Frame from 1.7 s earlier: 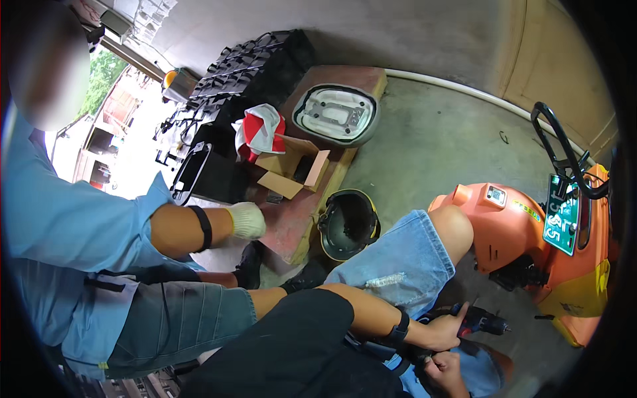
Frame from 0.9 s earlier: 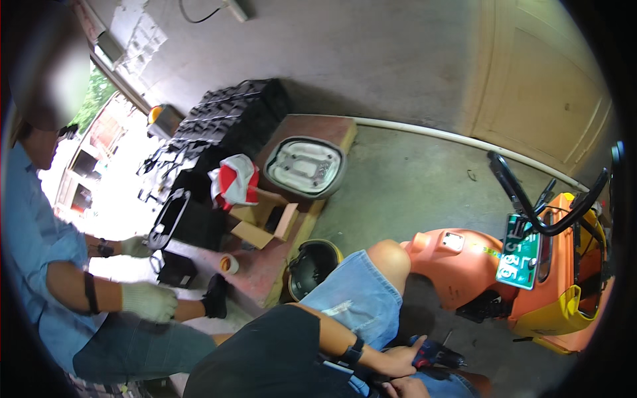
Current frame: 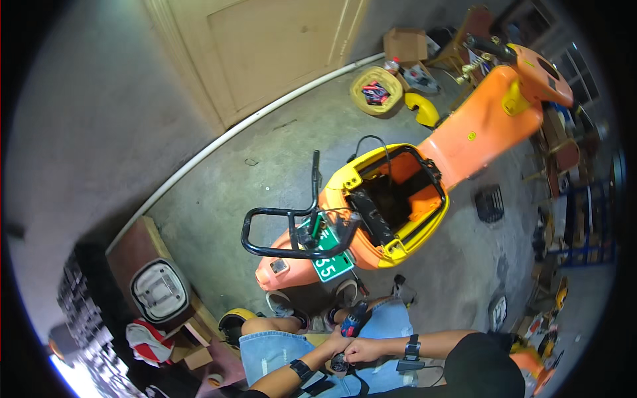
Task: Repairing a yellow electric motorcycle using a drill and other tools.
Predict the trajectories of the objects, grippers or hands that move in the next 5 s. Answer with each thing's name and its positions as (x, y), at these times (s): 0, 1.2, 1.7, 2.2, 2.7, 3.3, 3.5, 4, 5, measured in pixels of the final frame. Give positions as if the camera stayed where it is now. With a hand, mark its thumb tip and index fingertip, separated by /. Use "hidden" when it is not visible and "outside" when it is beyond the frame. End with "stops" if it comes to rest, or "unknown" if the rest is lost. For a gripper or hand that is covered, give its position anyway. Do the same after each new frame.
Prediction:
blue-black cordless drill: (352, 322) (535, 234) (582, 211) hidden hidden (586, 225) (513, 220) (422, 179) hidden
strip of clear tape: hidden (501, 348) (520, 354) (527, 392) (549, 365) hidden hidden (542, 342) (591, 229)
black drill battery pack: (339, 365) (512, 319) (557, 299) hidden hidden (542, 385) (490, 366) (467, 271) (593, 156)
left hand: (359, 340)/(339, 328) (535, 268)/(528, 262) (581, 239)/(575, 247) unknown
right hand: (346, 361)/(354, 363) (481, 381)/(486, 375) (518, 380)/(501, 379) unknown

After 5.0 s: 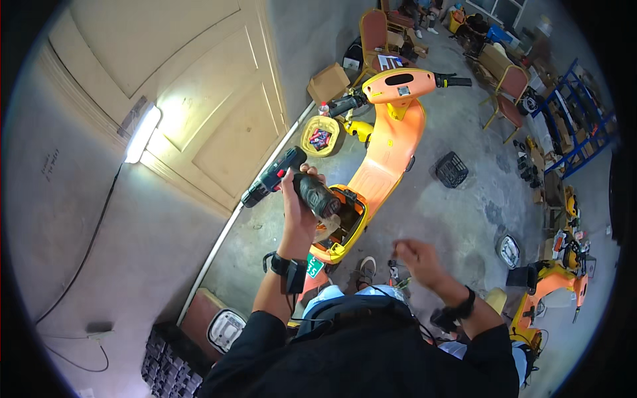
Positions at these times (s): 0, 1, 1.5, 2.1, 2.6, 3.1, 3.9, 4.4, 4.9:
blue-black cordless drill: (276, 176) (333, 236) (313, 253) (318, 236) (293, 223) (277, 232) (255, 317) (261, 344) (262, 290)
strip of clear tape: (326, 229) (370, 317) (369, 319) (352, 297) (349, 269) (350, 281) (340, 230) (348, 238) (358, 239)
black drill battery pack: (324, 205) (340, 308) (318, 314) (333, 278) (338, 239) (320, 223) (269, 335) (270, 364) (259, 330)
left hand: (290, 169)/(303, 170) (330, 248)/(354, 248) (313, 267)/(328, 272) (337, 246)/(337, 245) (313, 221)/(309, 225) (303, 215)/(308, 217) (258, 313)/(265, 317) (264, 343)/(270, 346) (266, 297)/(269, 304)
right hand: (394, 253)/(389, 245) (362, 313)/(370, 314) (392, 329)/(399, 331) (373, 328)/(376, 323) (361, 314)/(364, 308) (367, 327)/(372, 320) (356, 236)/(361, 248) (352, 241)/(364, 251) (371, 243)/(379, 254)

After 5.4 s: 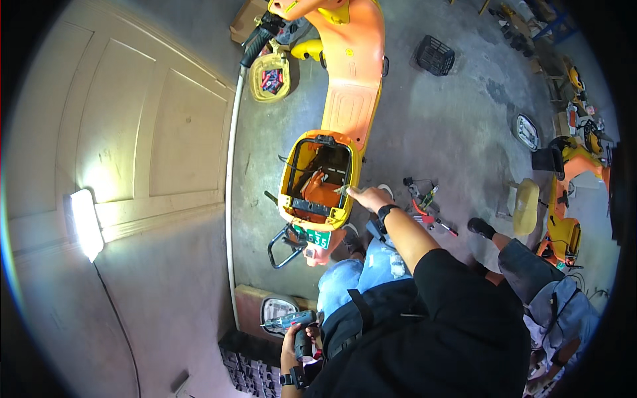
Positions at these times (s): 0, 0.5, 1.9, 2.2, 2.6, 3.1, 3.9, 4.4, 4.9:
blue-black cordless drill: (294, 319) (298, 320) (333, 184) (326, 182) (326, 180) (332, 174) (513, 52) (546, 56) (550, 40)
strip of clear tape: (342, 190) (343, 190) (361, 190) (370, 188) (374, 186) hidden hidden hidden hidden
black drill battery pack: (305, 355) (310, 355) (353, 228) (353, 220) (350, 218) (346, 230) hidden hidden hidden
left hand: (298, 324)/(307, 329) (304, 324)/(311, 331) (353, 198)/(353, 190) (344, 189)/(347, 186) (344, 187)/(345, 187) (348, 192)/(349, 192) (519, 69)/(512, 62) (543, 53)/(539, 50) (544, 32)/(543, 28)
right hand: (350, 189)/(370, 197) (349, 190)/(378, 181) (371, 182)/(376, 199) (377, 185)/(381, 202) (446, 191)/(442, 203) (478, 259)/(475, 265) (520, 58)/(505, 59) (539, 50)/(533, 44) (542, 35)/(535, 30)

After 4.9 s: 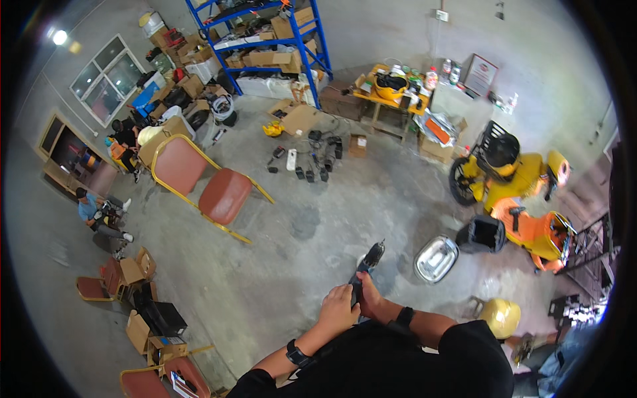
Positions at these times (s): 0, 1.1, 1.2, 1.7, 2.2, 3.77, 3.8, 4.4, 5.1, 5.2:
blue-black cordless drill: (369, 261) (298, 130) (297, 126) (288, 112) (295, 107) (309, 126) (311, 126) (317, 122) (271, 89) (271, 85)
black drill battery pack: hidden (286, 145) (284, 140) (271, 124) (278, 117) (248, 109) (247, 109) (253, 97) (237, 93) (235, 94)
left hand: (358, 305)/(347, 285) (284, 144)/(278, 144) (281, 138)/(276, 138) (268, 118)/(265, 118) (273, 110)/(272, 111) (251, 106)/(255, 111) (250, 106)/(254, 111) (257, 93)/(261, 96) (242, 89)/(243, 93) (240, 91)/(241, 94)
right hand: (355, 274)/(343, 284) (290, 142)/(284, 148) (288, 139)/(283, 144) (277, 126)/(274, 129) (286, 119)/(281, 121) (300, 128)/(296, 129) (301, 129)/(298, 130) (309, 123)/(307, 126) (262, 91)/(261, 94) (263, 88)/(261, 91)

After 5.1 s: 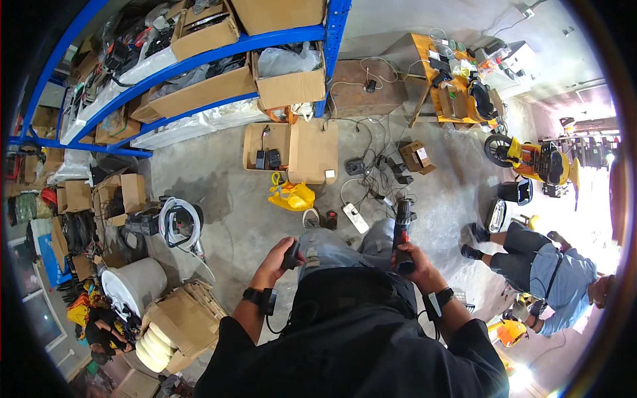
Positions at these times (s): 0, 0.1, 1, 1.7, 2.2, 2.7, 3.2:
blue-black cordless drill: (402, 224) (406, 224) (399, 169) (381, 129) (357, 102) (352, 99) (341, 147)
black drill battery pack: (291, 256) (282, 257) (272, 228) (306, 217) (317, 211) (329, 159) (333, 163)
left hand: (291, 239)/(297, 241) (281, 240)/(288, 243) (265, 214)/(271, 212) (303, 203)/(307, 206) (312, 201)/(315, 205) (324, 151)/(324, 155) (333, 150)/(335, 159)
right hand: (402, 246)/(399, 250) (405, 243)/(401, 248) (397, 184)/(395, 190) (374, 137)/(374, 139) (354, 110)/(362, 114) (348, 106)/(358, 111) (343, 152)/(342, 163)

